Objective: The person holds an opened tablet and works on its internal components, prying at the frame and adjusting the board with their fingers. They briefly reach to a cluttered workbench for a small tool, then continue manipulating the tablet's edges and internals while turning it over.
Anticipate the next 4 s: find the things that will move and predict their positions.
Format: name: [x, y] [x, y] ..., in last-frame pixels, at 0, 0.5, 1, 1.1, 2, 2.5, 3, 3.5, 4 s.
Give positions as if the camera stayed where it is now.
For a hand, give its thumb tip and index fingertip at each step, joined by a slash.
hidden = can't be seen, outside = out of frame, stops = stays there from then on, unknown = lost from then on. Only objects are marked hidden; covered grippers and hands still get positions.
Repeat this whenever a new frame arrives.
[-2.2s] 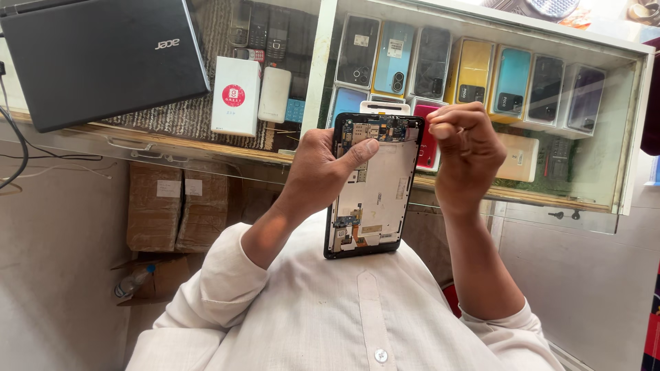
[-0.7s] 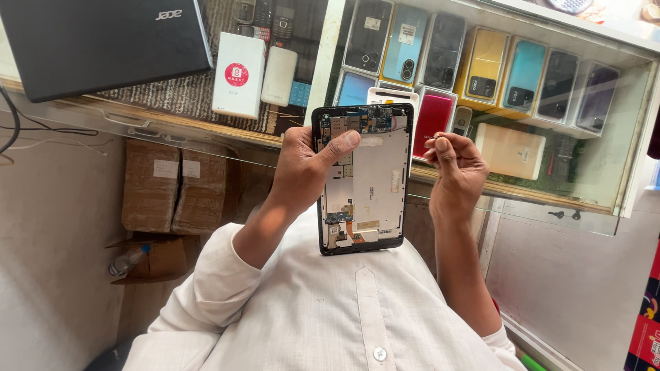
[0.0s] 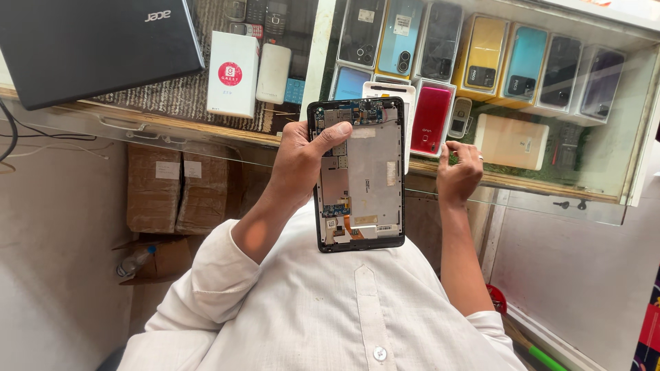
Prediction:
opened black Acer tablet: [358, 175] [365, 163] [363, 157] [360, 155] [368, 140] [409, 130] [386, 135] [362, 181] [410, 257]
left hand: [345, 127]/[353, 133] [355, 118]/[361, 127] [357, 119]/[362, 126] [357, 119]/[360, 128] [363, 105]/[367, 112] [405, 91]/[411, 95] [391, 93]/[393, 102] [371, 139]/[375, 149] [443, 219]/[441, 229]
right hand: [445, 136]/[449, 135] [460, 125]/[463, 125] [412, 121]/[402, 108] [406, 120]/[395, 108] [419, 106]/[406, 98] [475, 87]/[453, 81] [454, 102]/[443, 94] [425, 153]/[409, 146] [496, 267]/[487, 247]

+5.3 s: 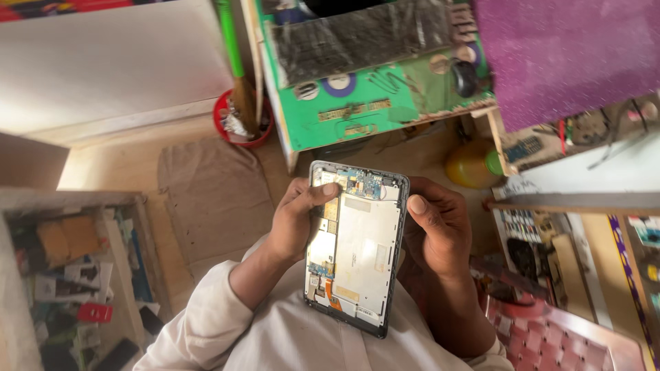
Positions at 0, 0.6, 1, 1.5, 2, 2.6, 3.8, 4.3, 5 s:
opened black Acer tablet: [355, 247] [402, 223] [403, 220] [422, 212] [477, 209] [526, 178] [491, 216] [483, 226] [521, 190]
left hand: [332, 188]/[352, 194] [392, 189]/[393, 197] [394, 192]/[393, 199] [418, 180]/[414, 190] [479, 189]/[468, 197] [522, 178]/[508, 179] [491, 221]/[477, 215] [482, 228]/[468, 225] [517, 193]/[507, 194]
right hand: [415, 199]/[394, 187] [444, 189]/[438, 178] [434, 177]/[427, 170] [494, 182]/[475, 172] [533, 142]/[517, 139] outside unknown

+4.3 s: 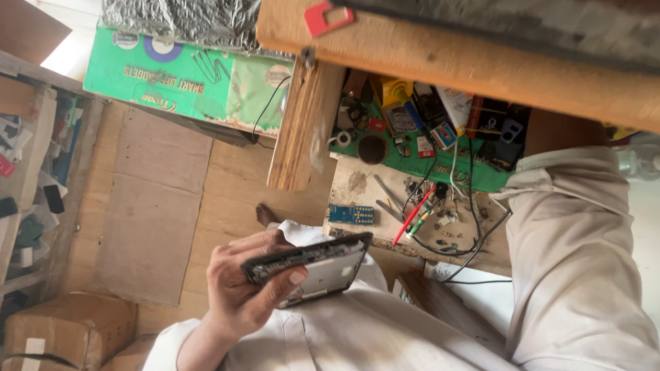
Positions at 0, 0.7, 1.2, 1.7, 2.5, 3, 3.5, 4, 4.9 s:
opened black Acer tablet: [309, 271] [361, 258] [308, 233] [271, 212] [256, 205] [292, 215] [285, 220] [258, 253] [171, 232]
small blue circuit board: [352, 214] [352, 214] [352, 214] [403, 217] [508, 150] hidden hidden hidden hidden
left hand: [304, 271]/[299, 260] [352, 257]/[345, 252] [290, 219]/[286, 216] [243, 188]/[247, 193] [214, 174]/[223, 182] [261, 174]/[269, 174] [241, 177]/[262, 175] [189, 225]/[215, 222] [102, 231]/[122, 210]

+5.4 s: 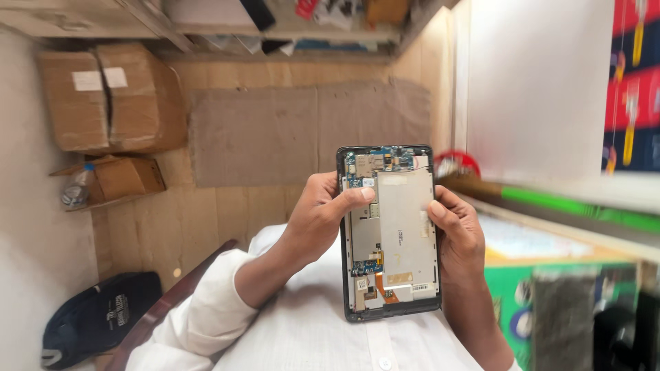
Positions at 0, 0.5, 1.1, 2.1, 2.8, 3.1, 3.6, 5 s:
opened black Acer tablet: [389, 232] [378, 167] [380, 81] [265, 7] outside outside outside outside
left hand: [370, 193]/[384, 192] [353, 131]/[366, 130] [355, 20]/[370, 33] outside outside outside outside outside
right hand: [437, 206]/[422, 192] [422, 133]/[399, 128] [437, 58]/[415, 55] outside outside outside outside outside

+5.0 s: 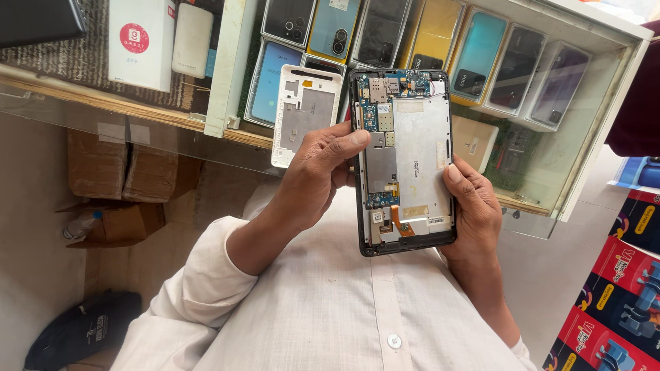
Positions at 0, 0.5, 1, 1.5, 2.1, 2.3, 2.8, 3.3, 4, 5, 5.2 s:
opened black Acer tablet: [404, 163] [412, 152] [419, 147] [425, 143] [441, 138] [443, 136] [430, 147] [434, 144] [424, 121] [411, 144] [410, 144]
left hand: [360, 133]/[385, 137] [373, 174]/[380, 108] [375, 198]/[381, 102] [382, 204]/[383, 94] [389, 220]/[382, 92] [389, 218]/[384, 90] [390, 216]/[384, 96] [393, 216]/[384, 92] [393, 184]/[368, 78] [392, 172]/[397, 128] [390, 171]/[395, 129]
right hand: [455, 167]/[431, 148] [465, 164]/[440, 145] [470, 166]/[448, 149] [476, 164]/[453, 150] [489, 170]/[469, 150] [489, 167]/[468, 150] [492, 166]/[457, 143] [492, 169]/[463, 140] [428, 188]/[441, 135] [450, 140]/[436, 124] [439, 150]/[431, 129]

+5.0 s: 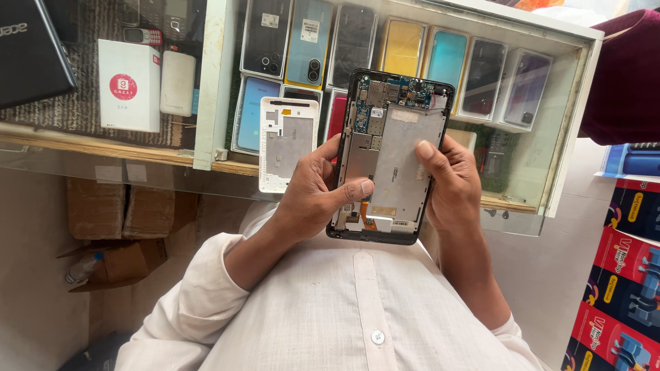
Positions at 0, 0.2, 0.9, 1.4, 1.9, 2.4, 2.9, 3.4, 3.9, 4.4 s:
opened black Acer tablet: [388, 158] [388, 158] [377, 161] [358, 155] [325, 190] [268, 201] [307, 198] [316, 204] [328, 175] [324, 190]
left hand: [371, 186]/[373, 144] [370, 185]/[371, 145] [362, 186]/[362, 149] [344, 188]/[340, 150] [300, 159]/[323, 173] [264, 182]/[301, 205] [304, 171]/[331, 200] [328, 177]/[348, 209] [320, 167]/[343, 203] [330, 165]/[351, 197]
right hand: [425, 150]/[411, 136] [416, 160]/[407, 141] [411, 172]/[397, 146] [394, 166]/[378, 137] [414, 200]/[353, 174] [372, 195]/[342, 168] [317, 273]/[279, 172] [288, 224]/[256, 117] [294, 168]/[255, 202] [288, 148]/[288, 81]

